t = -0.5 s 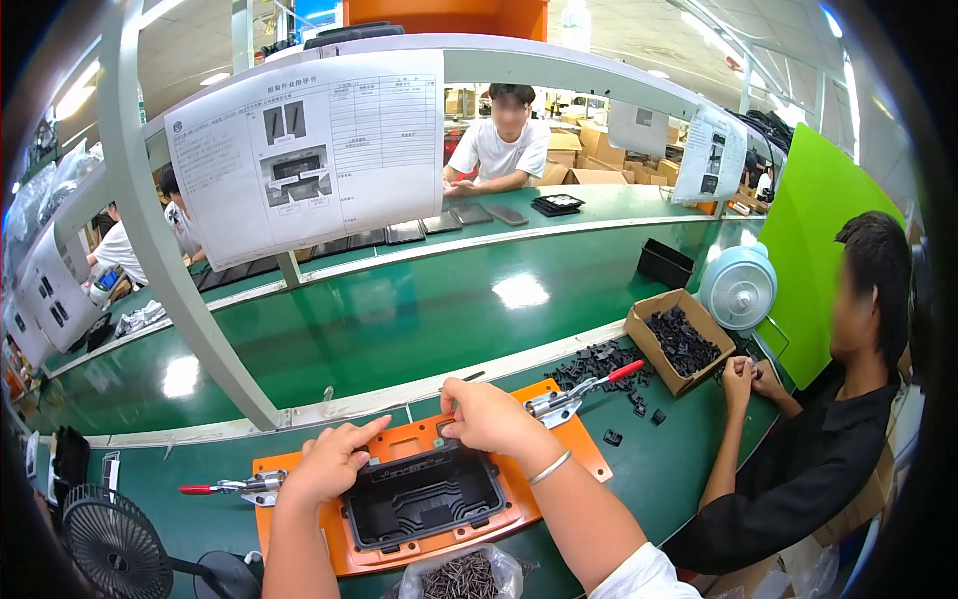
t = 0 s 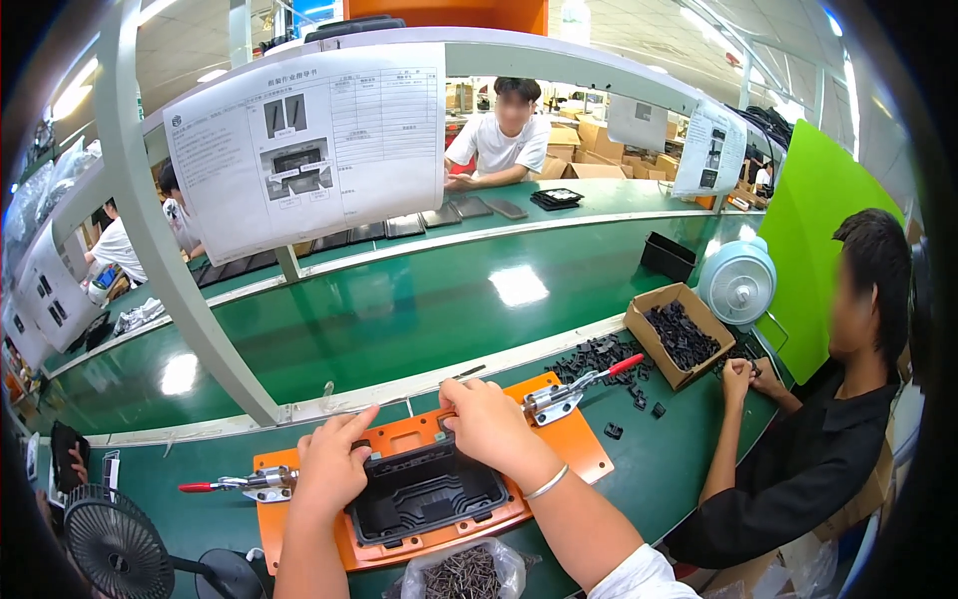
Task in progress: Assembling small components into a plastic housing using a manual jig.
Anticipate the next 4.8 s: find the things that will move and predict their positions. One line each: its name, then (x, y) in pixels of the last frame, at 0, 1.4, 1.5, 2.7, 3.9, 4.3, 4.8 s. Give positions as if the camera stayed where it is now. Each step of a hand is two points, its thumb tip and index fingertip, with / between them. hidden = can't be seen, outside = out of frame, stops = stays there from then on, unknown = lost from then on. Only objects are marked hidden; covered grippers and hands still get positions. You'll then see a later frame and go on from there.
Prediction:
left hand: (367, 456)/(376, 417) (464, 591)/(468, 575) (464, 591)/(468, 575) (439, 577)/(445, 564) (407, 533)/(389, 526) (354, 496)/(353, 488) (332, 472)/(336, 466)
right hand: (449, 422)/(453, 408) (453, 569)/(451, 534) (453, 569)/(452, 535) (445, 561)/(461, 540) (489, 423)/(486, 418) stops

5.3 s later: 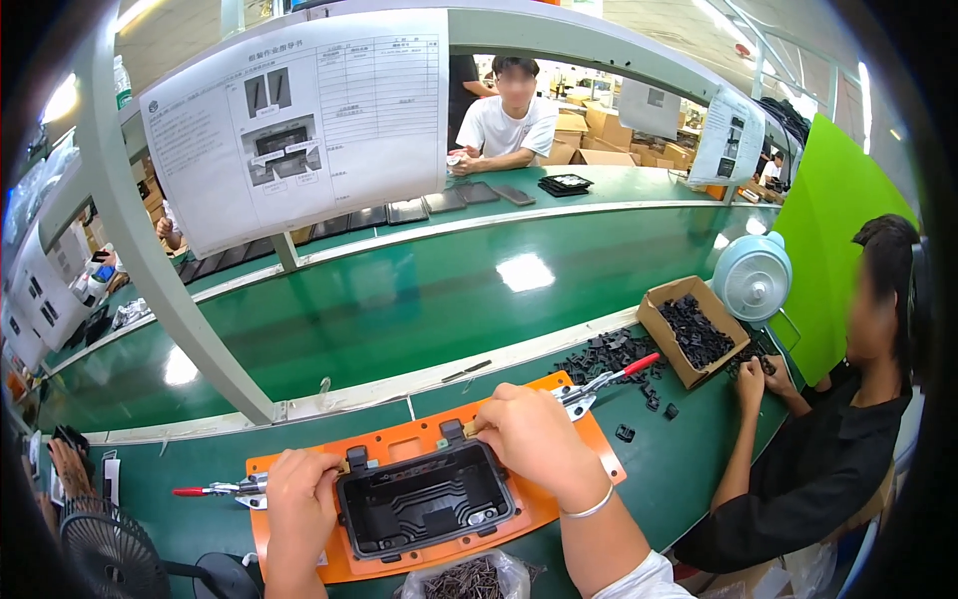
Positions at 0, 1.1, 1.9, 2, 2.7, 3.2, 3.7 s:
red-handled toggle clamp lever: (198, 491) (198, 491) (198, 491) (198, 491) (198, 491) (198, 491) (174, 477)
left hand: (330, 473)/(334, 465) (336, 477)/(339, 471) (323, 488)/(323, 485) (323, 488)/(323, 486) (301, 515)/(289, 501) (189, 528)/(199, 526) (131, 489)/(136, 472)
right hand: (484, 431)/(484, 427) (478, 434)/(486, 426) (466, 458)/(477, 434) (467, 460)/(479, 437) (355, 476)/(360, 459) (367, 472)/(364, 456) (365, 470)/(364, 456)

